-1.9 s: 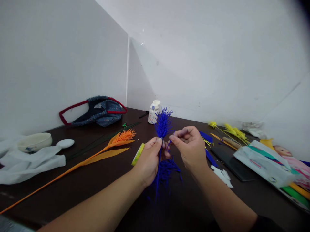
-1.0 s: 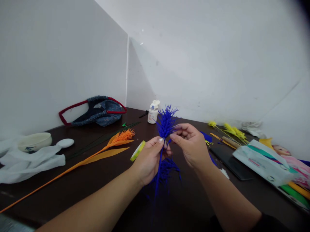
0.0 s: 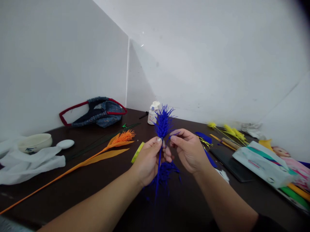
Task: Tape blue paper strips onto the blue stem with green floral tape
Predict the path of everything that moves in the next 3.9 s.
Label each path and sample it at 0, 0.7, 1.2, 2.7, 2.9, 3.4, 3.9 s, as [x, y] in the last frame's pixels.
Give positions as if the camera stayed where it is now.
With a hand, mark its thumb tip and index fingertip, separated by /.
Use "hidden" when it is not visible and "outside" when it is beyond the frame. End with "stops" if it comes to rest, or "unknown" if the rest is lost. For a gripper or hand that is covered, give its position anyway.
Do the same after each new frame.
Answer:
blue paper wheat stalk: [161, 137] [163, 137] [163, 139] [171, 151] [171, 151] [174, 152] [177, 154]
yellow-green tape roll: [138, 153] [137, 152] [138, 156] [183, 188] stops
left hand: [163, 138]/[165, 147] [164, 138]/[166, 147] [164, 142]/[162, 151] [171, 152]/[165, 161] [172, 152]/[167, 162] [176, 152]/[174, 166] [181, 157]/[177, 169]
right hand: [171, 138]/[172, 136] [167, 138]/[168, 137] [166, 141]/[170, 141] [173, 154]/[177, 160] [174, 155]/[179, 162] [175, 154]/[179, 160] [179, 154]/[183, 162]

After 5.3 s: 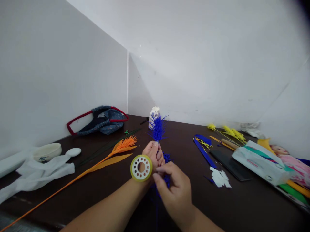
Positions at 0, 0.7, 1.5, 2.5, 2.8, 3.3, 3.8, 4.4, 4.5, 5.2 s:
blue paper wheat stalk: [158, 140] [160, 141] [161, 143] [162, 142] [162, 142] [162, 142] [164, 145] [169, 150] [170, 150] [175, 153]
yellow-green tape roll: [141, 168] [142, 168] [144, 168] [142, 168] [140, 166] [140, 166] [151, 179] [183, 180] [183, 180] [182, 178]
small twisted blue paper strip: hidden hidden [178, 154] [174, 147] [167, 149] [163, 143] hidden hidden hidden hidden
left hand: [159, 141]/[164, 144] [161, 142]/[161, 150] [163, 143]/[164, 150] [163, 144]/[164, 150] [163, 143]/[163, 151] [163, 143]/[163, 152] [166, 147]/[163, 155] [169, 152]/[167, 157] [169, 152]/[167, 158] [176, 155]/[177, 168]
right hand: [158, 170]/[156, 171] [173, 171]/[169, 169] [179, 154]/[178, 153] [174, 149]/[175, 146] [172, 150]/[166, 150] [167, 145]/[162, 146] [176, 144]/[178, 142] [171, 156]/[173, 158] [171, 156]/[173, 158] [174, 154]/[180, 162]

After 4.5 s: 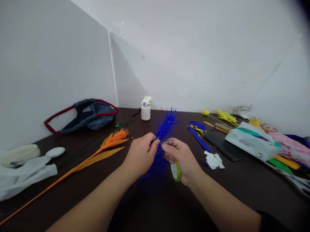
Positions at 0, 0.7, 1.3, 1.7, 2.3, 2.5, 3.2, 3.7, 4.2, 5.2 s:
blue paper wheat stalk: [160, 140] [166, 143] [155, 134] [145, 127] [145, 127] [147, 127] [147, 129] [149, 130] [149, 130] [159, 139]
yellow-green tape roll: [175, 170] [174, 168] [170, 169] [134, 166] [123, 154] [123, 154] [123, 155] [125, 156] [126, 156] [163, 162]
small twisted blue paper strip: hidden hidden hidden hidden [174, 166] [173, 166] [162, 140] [152, 133] [151, 131] hidden
left hand: [159, 142]/[158, 148] [167, 145]/[168, 158] [156, 135]/[158, 142] [147, 128]/[148, 136] [148, 129]/[149, 135] [149, 129]/[150, 136] [149, 130]/[151, 137] [151, 131]/[151, 140] [151, 131]/[153, 140] [158, 140]/[152, 151]
right hand: [162, 146]/[164, 148] [165, 144]/[172, 151] [164, 151]/[164, 143] [139, 181]/[136, 152] [181, 164]/[176, 164] [177, 167]/[171, 168] [166, 139]/[162, 140] [158, 133]/[153, 134] [156, 131]/[152, 132] [160, 143]/[161, 142]

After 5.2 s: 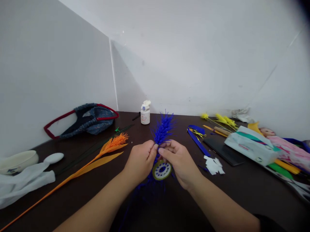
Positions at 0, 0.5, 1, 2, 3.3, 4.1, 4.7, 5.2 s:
blue paper wheat stalk: [158, 144] [160, 146] [166, 147] [150, 136] [142, 133] [147, 135] [157, 141] [161, 143]
yellow-green tape roll: [162, 169] [174, 174] [174, 178] [163, 172] [118, 167] [123, 168] [131, 177] [134, 180]
left hand: [157, 146]/[151, 157] [160, 146]/[161, 159] [167, 149]/[165, 158] [151, 136]/[151, 144] [145, 134]/[146, 139] [149, 136]/[150, 141] [159, 141]/[160, 149] [164, 144]/[162, 152]
right hand: [158, 149]/[160, 148] [162, 148]/[164, 153] [168, 148]/[173, 156] [164, 158]/[167, 156] [178, 155]/[174, 150] [168, 145]/[165, 145] [170, 147]/[170, 144] [167, 145]/[169, 143]

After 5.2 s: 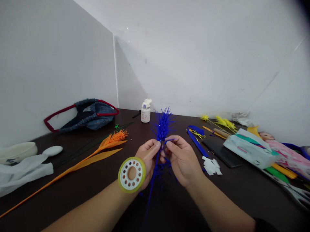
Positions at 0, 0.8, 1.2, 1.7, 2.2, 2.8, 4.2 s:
blue paper wheat stalk: [161, 140] [161, 141] [161, 141] [162, 143] [159, 145] [165, 146] [144, 131]
yellow-green tape roll: [132, 175] [131, 176] [132, 177] [141, 186] [167, 177] [173, 178] [126, 164]
left hand: [163, 141]/[161, 150] [165, 143]/[162, 151] [164, 143]/[162, 152] [164, 146]/[160, 154] [159, 147]/[154, 155] [167, 146]/[167, 160] [146, 131]/[148, 138]
right hand: [167, 143]/[168, 141] [164, 141]/[166, 140] [164, 142]/[167, 141] [167, 142]/[170, 142] [160, 149]/[163, 151] [165, 148]/[171, 154] [170, 147]/[166, 146]

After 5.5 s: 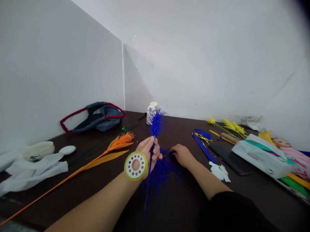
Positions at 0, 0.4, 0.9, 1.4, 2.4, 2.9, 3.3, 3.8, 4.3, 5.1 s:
blue paper wheat stalk: [155, 137] [155, 137] [158, 140] [158, 140] [167, 147] [170, 149] [170, 149] [159, 140] [156, 138] [167, 148]
yellow-green tape roll: [136, 166] [136, 167] [138, 167] [138, 168] [172, 183] [180, 176] [176, 177] [179, 178] [178, 177] [173, 175]
small twisted blue paper strip: [171, 152] [175, 140] [161, 141] [160, 140] hidden hidden hidden hidden hidden hidden
left hand: [156, 136]/[157, 142] [156, 137]/[159, 144] [160, 139]/[162, 147] [160, 140]/[162, 148] [166, 148]/[160, 158] [172, 151]/[169, 161] [171, 148]/[171, 161] [160, 140]/[160, 151] [157, 136]/[156, 149] [167, 144]/[169, 160]
right hand: [174, 154]/[170, 153] [175, 140]/[173, 139] [166, 141]/[160, 142] [166, 141]/[161, 141] [166, 152]/[168, 153] [171, 152]/[175, 155] [172, 151]/[175, 155] [169, 157]/[172, 161] [173, 168]/[168, 160] [175, 171]/[166, 169]

